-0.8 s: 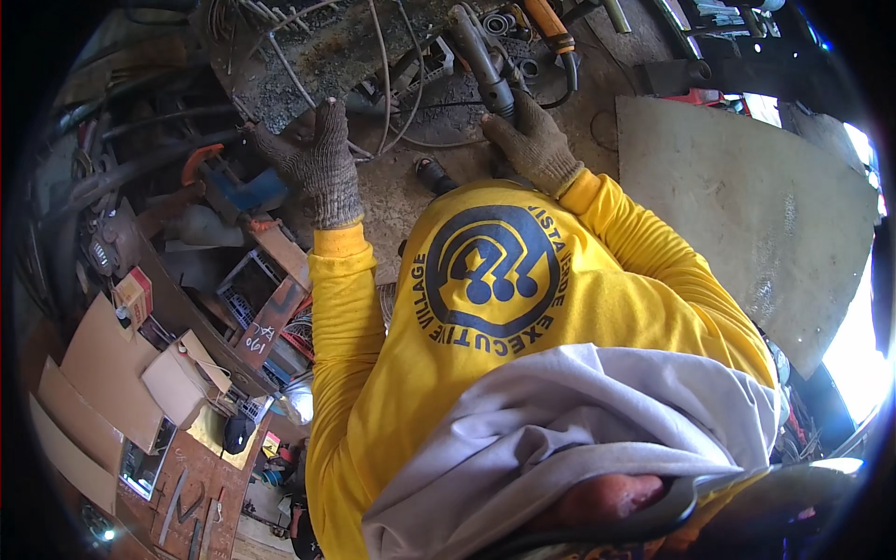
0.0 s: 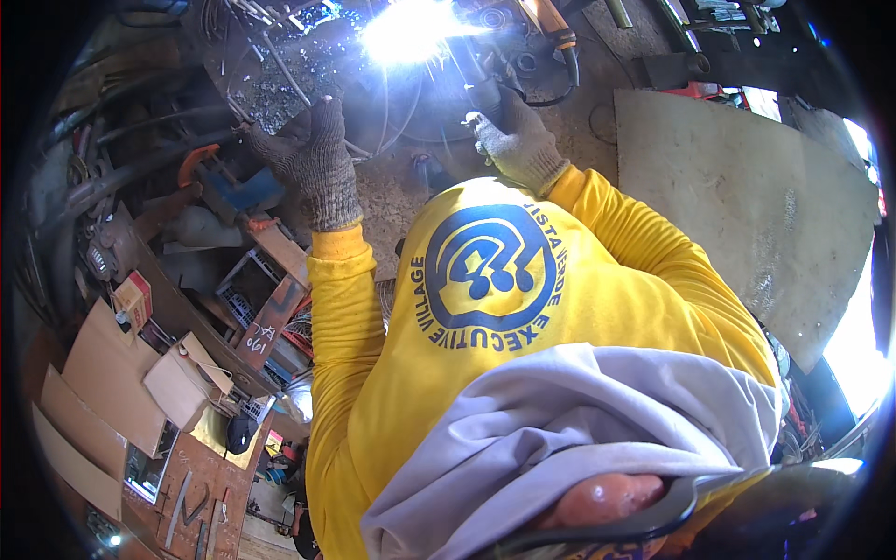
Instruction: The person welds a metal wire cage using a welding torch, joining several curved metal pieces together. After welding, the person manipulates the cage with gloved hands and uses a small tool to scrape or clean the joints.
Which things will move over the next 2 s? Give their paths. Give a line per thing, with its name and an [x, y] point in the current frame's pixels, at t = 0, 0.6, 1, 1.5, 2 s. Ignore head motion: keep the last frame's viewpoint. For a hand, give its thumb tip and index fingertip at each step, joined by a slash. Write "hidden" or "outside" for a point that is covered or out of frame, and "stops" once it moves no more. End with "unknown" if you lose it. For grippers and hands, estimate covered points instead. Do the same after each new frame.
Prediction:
left hand: [258, 113]/[288, 94] [279, 112]/[284, 94] [314, 105]/[270, 103] [264, 115]/[266, 105] [330, 104]/[254, 118]

